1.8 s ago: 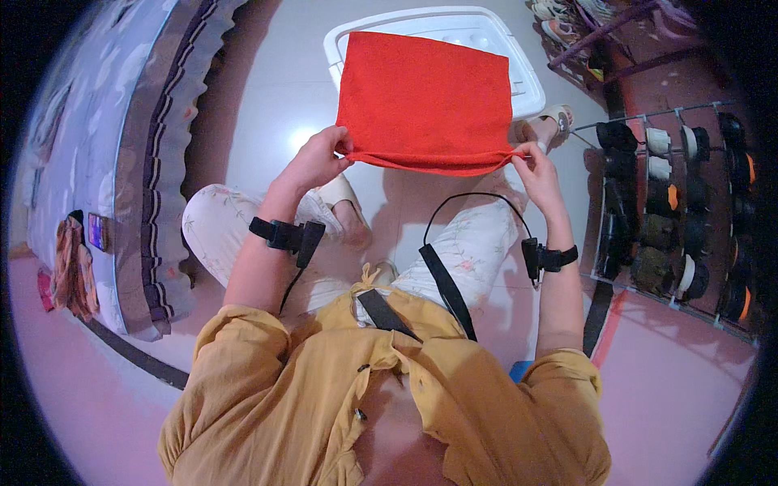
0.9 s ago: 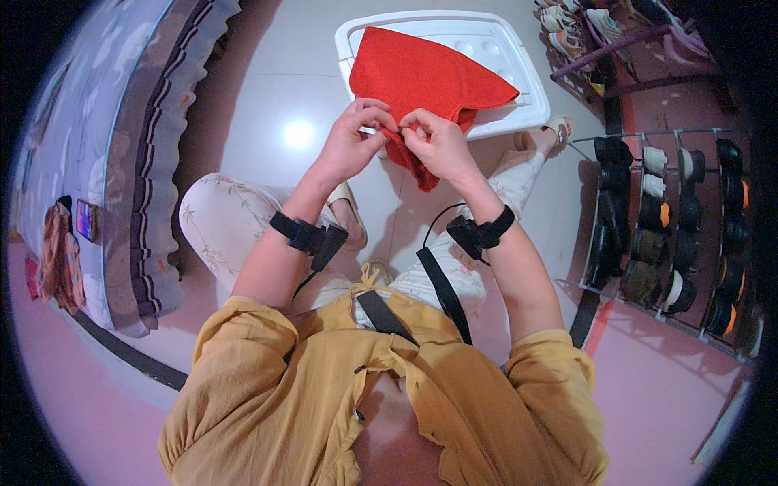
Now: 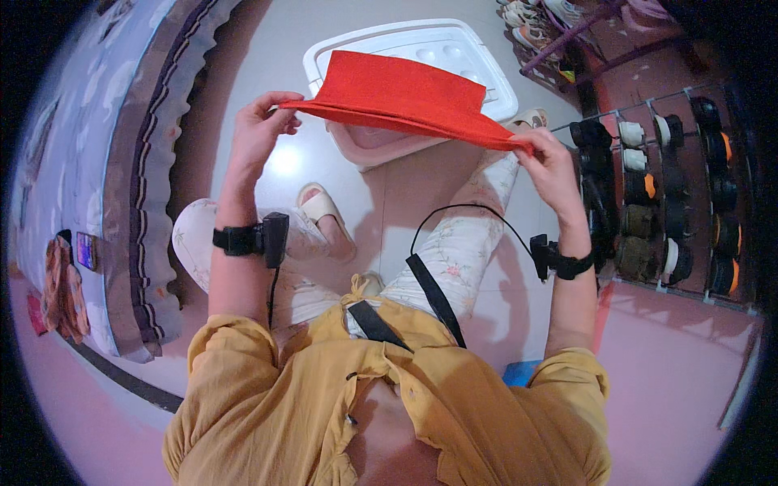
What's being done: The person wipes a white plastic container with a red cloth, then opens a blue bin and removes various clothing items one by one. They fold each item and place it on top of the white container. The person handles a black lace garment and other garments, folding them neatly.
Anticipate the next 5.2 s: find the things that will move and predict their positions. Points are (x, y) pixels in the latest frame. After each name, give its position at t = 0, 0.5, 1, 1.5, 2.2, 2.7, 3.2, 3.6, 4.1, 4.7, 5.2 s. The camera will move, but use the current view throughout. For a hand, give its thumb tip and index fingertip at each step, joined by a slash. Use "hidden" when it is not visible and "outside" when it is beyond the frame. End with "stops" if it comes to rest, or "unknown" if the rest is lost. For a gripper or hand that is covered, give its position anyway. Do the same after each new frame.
red cloth: (404, 97) (417, 67) (408, 76) (401, 95) (394, 89) (394, 93) (395, 90) (396, 94) (399, 93) (405, 94) (395, 86)
large white plastic container: (419, 55) (419, 55) (419, 55) (419, 55) (419, 55) (419, 55) (419, 55) (419, 55) (419, 55) (419, 55) (368, 41)
left hand: (291, 109)/(299, 97) outside (295, 107)/(303, 102) (299, 83)/(304, 86) (381, 86)/(374, 62) (335, 73)/(317, 53) (348, 84)/(340, 64) (367, 97)/(359, 71) (361, 73)/(350, 51) (405, 79)/(398, 57) (328, 55)/(315, 46)
right hand: (519, 152)/(514, 138) (564, 42)/(552, 32) (510, 131)/(499, 117) (496, 121)/(489, 119) (383, 102)/(387, 74) (454, 96)/(470, 80) (373, 91)/(380, 64) (445, 90)/(458, 71) (474, 109)/(489, 117) (464, 95)/(475, 102) (450, 86)/(458, 85)

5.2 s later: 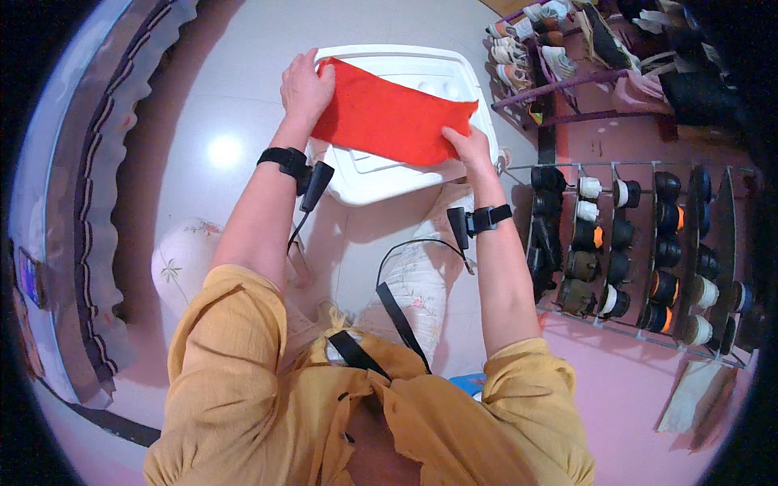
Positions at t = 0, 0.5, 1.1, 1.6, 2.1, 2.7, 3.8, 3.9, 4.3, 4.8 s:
red cloth: (389, 117) (350, 94) (418, 99) (446, 122) (479, 121) (444, 172) (436, 163) (446, 157) (467, 161) (441, 185)
large white plastic container: (407, 83) (409, 116) (390, 132) (397, 116) (401, 117) (416, 114) (422, 116) (425, 115) (442, 130) (446, 129)
left hand: (328, 66)/(314, 49) (314, 68)/(300, 62) (340, 81)/(331, 56) (404, 162)/(402, 128) (404, 161)/(402, 129) (400, 158)/(400, 126) (398, 154)/(395, 122) (407, 157)/(402, 124) (421, 188)/(429, 157) (413, 186)/(427, 160)
right hand: (444, 128)/(448, 126) (327, 130)/(343, 97) (421, 133)/(414, 110) (413, 141)/(420, 114) (476, 132)/(490, 121) (433, 165)/(437, 175) (422, 156)/(432, 163) (432, 153)/(441, 158) (459, 159)/(453, 159) (458, 186)/(429, 173)

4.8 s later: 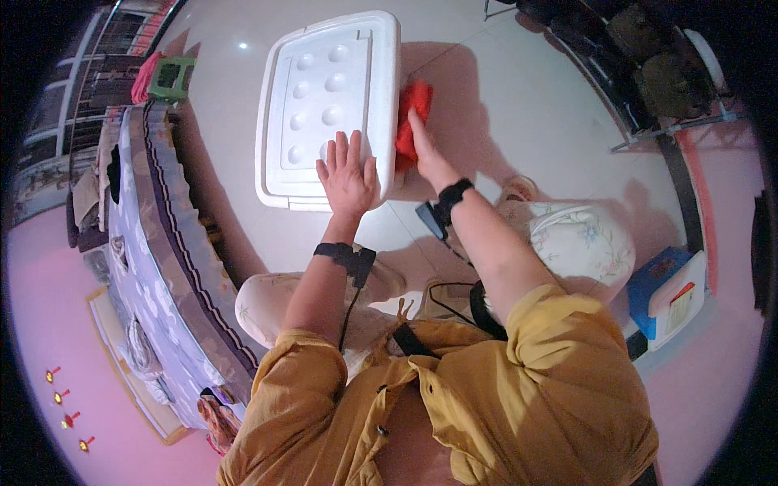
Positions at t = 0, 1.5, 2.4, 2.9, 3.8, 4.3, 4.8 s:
red cloth: (411, 119) (439, 77) (327, 151) (239, 163) (274, 144) (274, 152) (287, 192)
large white plastic container: (326, 107) (322, 111) (313, 94) (322, 105) (318, 110) (314, 113) (304, 130)
left hand: (372, 161)/(355, 133) (373, 144)/(358, 123) (304, 152)/(307, 155) (275, 161)/(260, 156) (284, 144)/(270, 150) (283, 160)/(274, 163) (294, 193)/(283, 202)
right hand: (413, 108)/(399, 118) (419, 81)/(424, 71) (363, 151)/(362, 128) (345, 177)/(339, 150) (349, 182)/(345, 155) (354, 181)/(346, 156) (337, 177)/(334, 157)

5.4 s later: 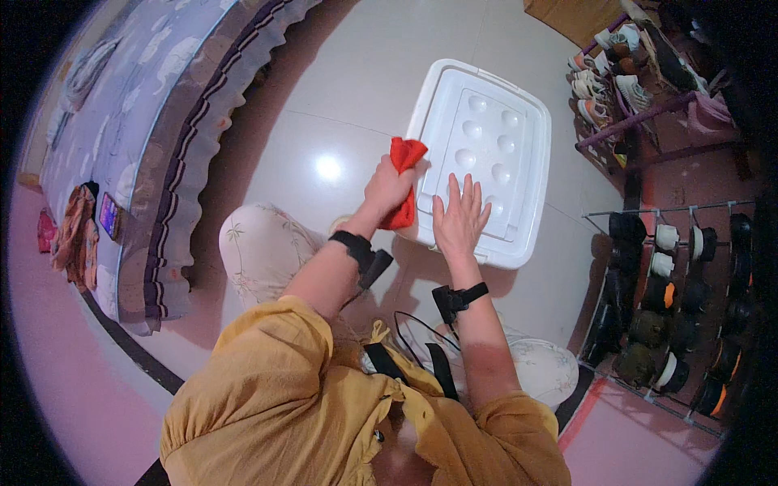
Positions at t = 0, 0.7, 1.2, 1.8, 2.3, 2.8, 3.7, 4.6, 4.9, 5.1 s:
red cloth: (404, 170) (428, 87) (418, 106) (387, 190) (414, 152) (358, 194) (382, 182) (451, 225) (442, 230) (437, 227)
large white plastic container: (479, 158) (477, 157) (477, 159) (478, 158) (481, 158) (479, 154) (462, 133) (472, 118) stops
blue plastic bin: (564, 463) (564, 463) (564, 463) (564, 463) (564, 463) (564, 463) (564, 463) (496, 433) stops
small white bin lid: (554, 476) (554, 476) (554, 476) (554, 476) (554, 476) (554, 476) (554, 476) (500, 464) stops
left hand: (423, 165)/(399, 166) (452, 84)/(448, 82) (438, 100)/(440, 104) (395, 177)/(405, 183) (421, 164)/(416, 141) (353, 167)/(358, 168) (397, 171)/(396, 160) (469, 215)/(472, 212) (460, 223)/(464, 217) (455, 222)/(459, 214)
right hand: (438, 200)/(455, 177) (439, 207)/(456, 181) (440, 204)/(457, 179) (444, 198)/(461, 175) (443, 197)/(460, 175) (438, 192)/(454, 171) (525, 207)/(532, 213) (483, 444)/(483, 437) (473, 455)/(474, 444) (481, 446)/(481, 438)

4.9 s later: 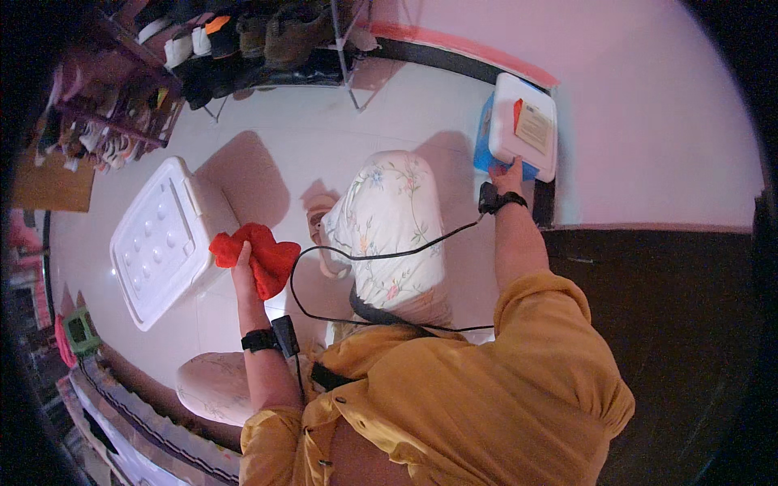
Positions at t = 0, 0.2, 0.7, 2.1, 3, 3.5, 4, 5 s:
red cloth: (258, 256) (255, 264) (240, 263) (269, 239) (287, 322) (255, 313) (258, 313) (267, 317)
blue plastic bin: (486, 140) (486, 139) (445, 131) (239, 194) (277, 244) (275, 240) (277, 238) (258, 241)
small white bin lid: (524, 125) (524, 125) (482, 131) (294, 168) (259, 240) (260, 235) stops
left hand: (244, 243)/(244, 235) (243, 249)/(240, 242) (218, 255)/(223, 247) (250, 216)/(258, 216) (271, 310)/(272, 311) (243, 294)/(251, 307) (246, 301)/(249, 307) (259, 300)/(264, 309)
right hand: (520, 157)/(509, 157) (510, 149)/(501, 149) (478, 164)/(471, 168) (365, 157)/(365, 163) (296, 188)/(295, 182) (277, 177)/(283, 168) (281, 162)/(286, 172) (288, 180)/(293, 168)

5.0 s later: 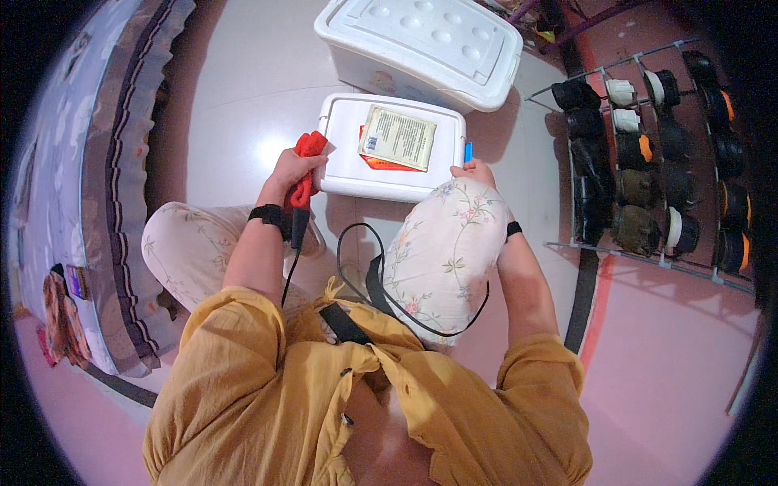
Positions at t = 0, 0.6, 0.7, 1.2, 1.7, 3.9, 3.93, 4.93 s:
red cloth: (305, 168) (286, 118) (294, 90) (329, 58) (315, 25) (402, 57) stops
small white bin lid: (391, 147) (407, 95) (413, 76) (430, 58) stops
pink garment: hidden hidden hidden hidden hidden (357, 145) (357, 143) (414, 133)
left hand: (323, 159)/(313, 164) (311, 94)/(313, 92) (319, 66)/(320, 67) (353, 32)/(349, 39) outside (345, 146)/(342, 139) (343, 145)/(341, 138) (358, 144)/(356, 141)
right hand: (449, 169)/(461, 170) (486, 128)/(492, 130) (492, 110)/(497, 114) (497, 83)/(499, 94) (508, 33)/(516, 47) (380, 142)/(381, 137) (372, 156)/(371, 148) (413, 140)/(436, 137)

